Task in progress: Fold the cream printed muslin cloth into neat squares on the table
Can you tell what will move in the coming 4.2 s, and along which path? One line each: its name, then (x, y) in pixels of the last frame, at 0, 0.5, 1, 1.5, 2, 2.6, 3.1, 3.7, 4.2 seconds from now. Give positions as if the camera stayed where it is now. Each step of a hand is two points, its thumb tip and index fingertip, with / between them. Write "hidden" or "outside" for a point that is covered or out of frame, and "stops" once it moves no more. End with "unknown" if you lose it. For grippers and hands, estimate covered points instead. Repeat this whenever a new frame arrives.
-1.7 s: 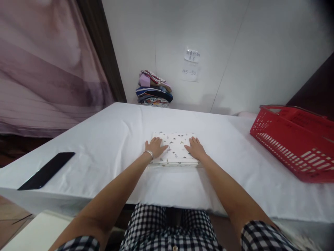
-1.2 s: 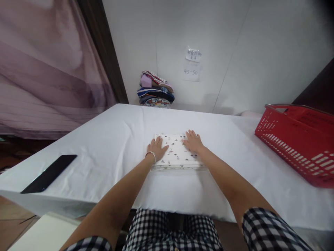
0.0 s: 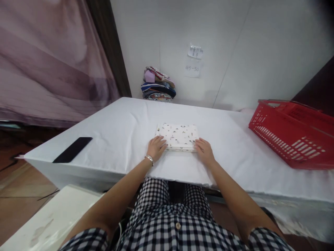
cream printed muslin cloth: (177, 137) (177, 137) (177, 137) (177, 137) (177, 137) (177, 137) (184, 139) (185, 140) (184, 138)
left hand: (166, 145)/(166, 141) (173, 145)/(174, 145) (173, 149)/(174, 148) (168, 145)/(168, 141) (165, 135)/(163, 131) (158, 136)/(155, 131) (168, 137)/(164, 129) (165, 134)/(166, 130) (164, 135)/(162, 133)
right hand: (196, 146)/(194, 143) (191, 147)/(189, 146) (191, 150)/(189, 148) (191, 150)/(188, 149) (192, 150)/(189, 149) (198, 143)/(199, 137) (182, 145)/(180, 139) (171, 163)/(168, 153) (184, 156)/(179, 153)

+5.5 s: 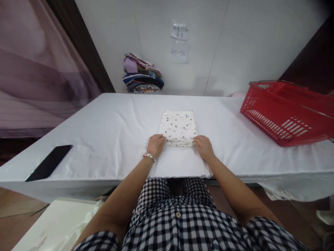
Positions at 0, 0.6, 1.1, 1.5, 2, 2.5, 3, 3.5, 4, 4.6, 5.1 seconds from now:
left hand: (164, 140)/(167, 139) (165, 140)/(167, 139) (166, 141)/(167, 139) (166, 141)/(167, 139) (166, 141)/(167, 140) (164, 142)/(165, 138) (163, 141)/(165, 140) (163, 140)/(165, 139) (171, 142)/(174, 141) stops
right hand: (195, 141)/(192, 141) (196, 142)/(191, 139) (196, 143)/(191, 139) (197, 141)/(193, 138) (196, 145)/(192, 139) (196, 144)/(192, 139) (196, 143)/(192, 140) (182, 139)/(179, 137) (183, 138)/(182, 139) (182, 143)/(179, 141) (181, 142)/(178, 143)

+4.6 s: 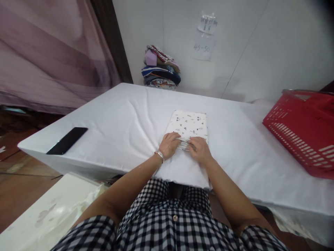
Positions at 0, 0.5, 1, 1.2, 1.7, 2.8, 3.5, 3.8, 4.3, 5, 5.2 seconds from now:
left hand: (178, 142)/(181, 144) (178, 143)/(181, 144) (180, 145)/(181, 145) (181, 146)/(182, 145) (181, 144)/(181, 144) (179, 133)/(179, 132) (178, 140)/(180, 133) stops
right hand: (190, 146)/(187, 143) (189, 145)/(185, 145) (190, 146)/(184, 145) (190, 146)/(184, 143) (192, 148)/(185, 143) (201, 126)/(204, 127) (204, 119)/(206, 122) (206, 119)/(208, 122) (205, 128)/(208, 127) (206, 134)/(211, 132) (205, 139)/(210, 136)

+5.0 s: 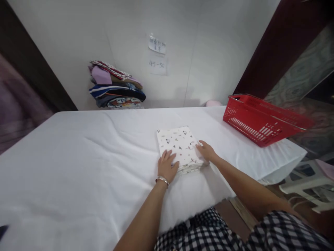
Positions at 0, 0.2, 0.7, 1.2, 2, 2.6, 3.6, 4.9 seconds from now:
right hand: (197, 145)/(198, 142) (198, 151)/(200, 145) (199, 150)/(198, 148) (188, 133)/(191, 130) (184, 127)/(185, 130) (179, 127)/(179, 126) (181, 132)/(182, 127) (184, 143)/(185, 135)

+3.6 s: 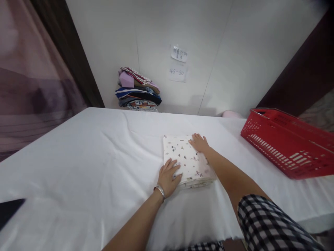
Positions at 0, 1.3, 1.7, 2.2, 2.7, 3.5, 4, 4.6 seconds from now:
left hand: (179, 175)/(181, 167) (180, 174)/(181, 166) (180, 175)/(181, 166) (181, 173)/(181, 166) (182, 181)/(182, 174) stops
right hand: (190, 141)/(192, 136) (191, 154)/(193, 145) (193, 145)/(195, 139) (215, 165)/(210, 160) (219, 176)/(213, 172) (213, 173)/(216, 178) (219, 175)/(216, 170) (215, 177)/(214, 171)

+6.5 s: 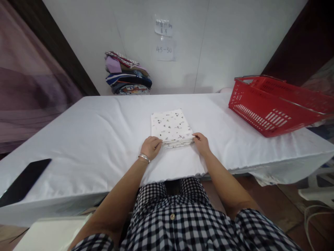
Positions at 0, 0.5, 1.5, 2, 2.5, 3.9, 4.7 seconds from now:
left hand: (161, 143)/(163, 142) (155, 147)/(158, 144) (172, 144)/(173, 141) (176, 141)/(178, 138) (180, 139)/(181, 138) (158, 143)/(159, 142) (172, 144)/(172, 138)
right hand: (195, 138)/(192, 135) (195, 139)/(191, 136) (194, 140)/(190, 136) (192, 141)/(187, 137) (191, 140)/(186, 136) (194, 141)/(189, 140) (159, 133)/(160, 126)

